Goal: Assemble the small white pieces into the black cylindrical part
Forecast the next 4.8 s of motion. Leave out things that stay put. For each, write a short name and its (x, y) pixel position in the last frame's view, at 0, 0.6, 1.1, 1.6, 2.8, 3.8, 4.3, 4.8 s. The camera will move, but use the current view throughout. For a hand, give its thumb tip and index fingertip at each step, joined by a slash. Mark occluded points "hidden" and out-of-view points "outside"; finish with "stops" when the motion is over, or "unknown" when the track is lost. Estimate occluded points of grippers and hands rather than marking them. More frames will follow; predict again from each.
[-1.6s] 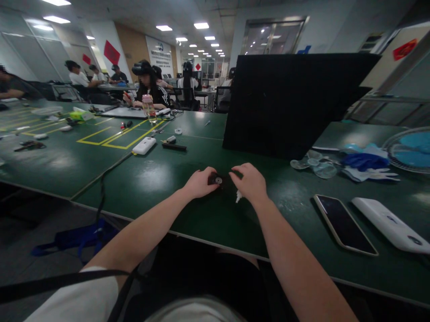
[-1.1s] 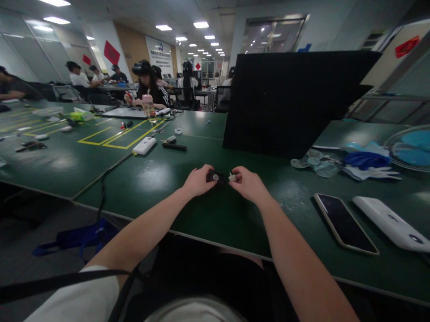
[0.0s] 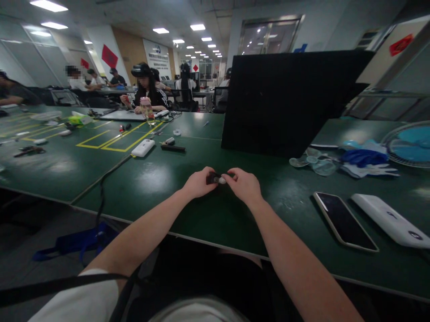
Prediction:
black cylindrical part: (214, 178) (215, 177) (177, 167) (149, 164) (219, 165) (214, 178) stops
small white round piece: (216, 180) (216, 178) (188, 176) (162, 175) (162, 175) (218, 180) (216, 178) (215, 177)
small white pointed piece: (222, 180) (224, 178) (184, 168) (238, 189) (238, 189) (238, 189) (238, 189) (227, 179)
left hand: (216, 184)/(215, 172) (216, 183)/(214, 172) (181, 172)/(178, 161) (152, 169)/(151, 159) (220, 170)/(215, 161) (218, 185)/(217, 173) (217, 182)/(214, 172) (215, 181)/(214, 171)
right hand: (225, 174)/(227, 173) (231, 179)/(235, 183) (230, 180)/(235, 183) (231, 180)/(236, 182) (235, 171)/(235, 174) (220, 177)/(216, 179) (234, 179)/(242, 178) (229, 179)/(227, 180)

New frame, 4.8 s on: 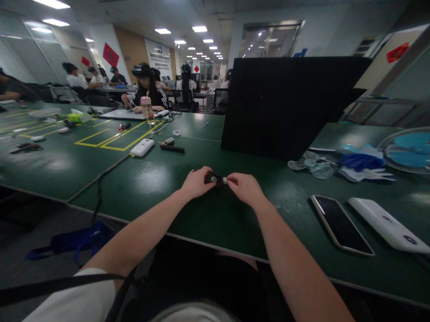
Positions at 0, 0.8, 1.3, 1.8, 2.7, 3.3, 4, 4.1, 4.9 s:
black cylindrical part: (214, 179) (212, 178) (212, 178) (212, 178) (160, 167) (145, 153) (234, 186) (233, 185) (207, 180)
small white round piece: (214, 179) (213, 179) (214, 180) (215, 180) (175, 173) (150, 169) hidden hidden hidden
small white pointed piece: (226, 181) (221, 179) (222, 178) (221, 181) (163, 168) (225, 188) stops
left hand: (214, 183)/(212, 172) (214, 184)/(212, 173) (215, 184)/(212, 173) (215, 185)/(213, 174) (158, 173)/(164, 164) (149, 155)/(140, 152) (236, 195)/(231, 183) (236, 194)/(232, 182) (206, 184)/(205, 173)
right hand: (228, 180)/(226, 182) (226, 177)/(223, 177) (226, 175)/(223, 176) (225, 172)/(230, 188) (231, 179)/(238, 189) (232, 180)/(238, 188) (259, 158)/(251, 174) (257, 158)/(248, 173) (218, 184)/(216, 183)

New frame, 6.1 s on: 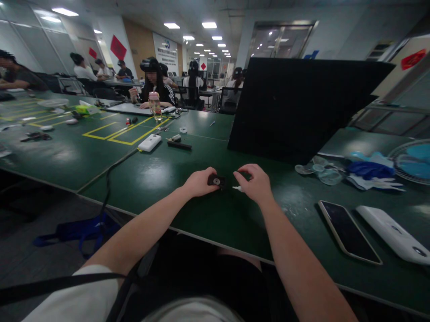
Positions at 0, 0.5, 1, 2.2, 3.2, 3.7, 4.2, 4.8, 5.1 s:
black cylindrical part: (216, 181) (215, 179) (215, 181) (214, 180) (156, 157) (196, 162) (246, 181) (210, 176) (213, 178)
small white round piece: (216, 182) (215, 180) (217, 183) (217, 182) (165, 172) hidden hidden hidden hidden
small white pointed piece: (238, 188) (231, 180) (224, 183) (223, 180) (251, 184) stops
left hand: (217, 187)/(216, 175) (216, 185)/(214, 174) (219, 187)/(218, 176) (218, 188)/(216, 176) (157, 160)/(158, 151) (199, 165)/(194, 158) (246, 186)/(242, 175) (210, 181)/(209, 170) (212, 183)/(211, 172)
right hand: (233, 176)/(236, 174) (230, 182)/(228, 178) (223, 184)/(222, 182) (239, 182)/(244, 187) (239, 182)/(243, 187) (241, 172)/(244, 187) (270, 163)/(254, 177) (228, 188)/(227, 185) (226, 180)/(226, 183)

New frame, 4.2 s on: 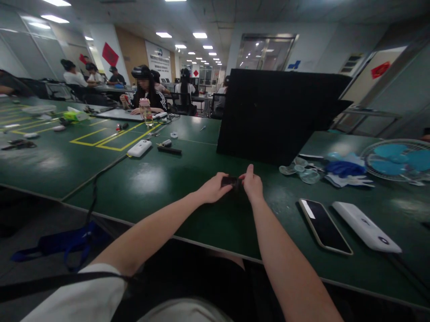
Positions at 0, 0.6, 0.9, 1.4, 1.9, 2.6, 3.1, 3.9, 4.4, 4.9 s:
black cylindrical part: (230, 182) (197, 178) (200, 180) (203, 183) stops
small white pointed piece: (234, 185) (234, 185) (234, 185) (234, 185) (234, 185) (234, 185) (227, 186) (210, 181) stops
left hand: (230, 186)/(227, 177) (197, 184)/(197, 172) (199, 185)/(198, 174) (205, 191)/(204, 179) stops
right hand: (251, 164)/(239, 178) (214, 189)/(214, 187) (213, 182)/(212, 185) (207, 179)/(207, 174) (209, 179)/(206, 180) (207, 188)/(205, 188) (226, 189)/(222, 180) (214, 177)/(212, 173) (212, 181)/(211, 180) (220, 180)/(224, 184)

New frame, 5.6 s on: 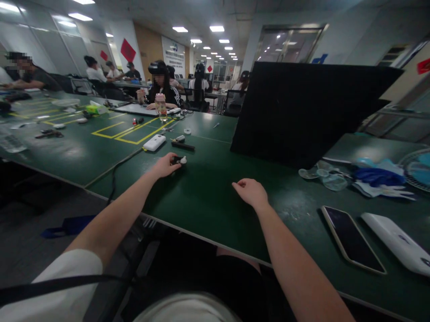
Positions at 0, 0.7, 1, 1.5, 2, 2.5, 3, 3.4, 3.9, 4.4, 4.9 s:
black cylindrical part: (177, 160) (161, 154) (161, 149) (210, 163) (238, 178) (209, 163) (216, 179) (219, 183) (218, 182) (216, 177) (218, 178)
small white round piece: (191, 172) (168, 163) hidden hidden hidden hidden (229, 180) (225, 179) (220, 178) stops
small white pointed piece: (183, 160) (178, 158) (178, 158) hidden hidden hidden hidden hidden hidden hidden (228, 183)
left hand: (181, 166)/(178, 158) (158, 158)/(162, 149) (164, 150)/(156, 148) (212, 167)/(207, 158) (239, 184)/(239, 178) (210, 166)/(206, 161) (218, 184)/(219, 174) (222, 190)/(224, 180) (222, 190)/(224, 179) (216, 181)/(215, 171) (217, 183)/(218, 173)
right hand: (234, 184)/(237, 187) (234, 185)/(237, 187) (234, 185)/(236, 186) (242, 175)/(241, 187) (248, 169)/(241, 176) (225, 190)/(223, 187) (231, 180)/(228, 175) (224, 185)/(220, 184) (223, 183)/(221, 180) (229, 197)/(229, 194) (229, 183)/(228, 183)

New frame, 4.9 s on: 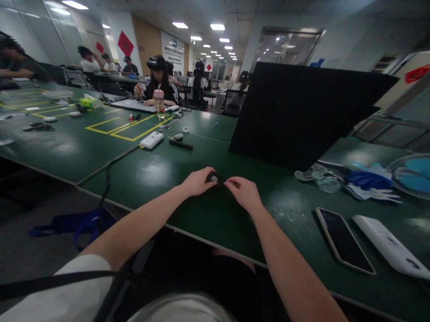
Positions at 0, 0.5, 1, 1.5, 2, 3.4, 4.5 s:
right hand: (226, 183)/(226, 183) (220, 184)/(223, 176) (223, 183)/(219, 181) (229, 177)/(227, 178) (227, 179)/(227, 179) (241, 172)/(242, 191) (241, 174)/(241, 192)

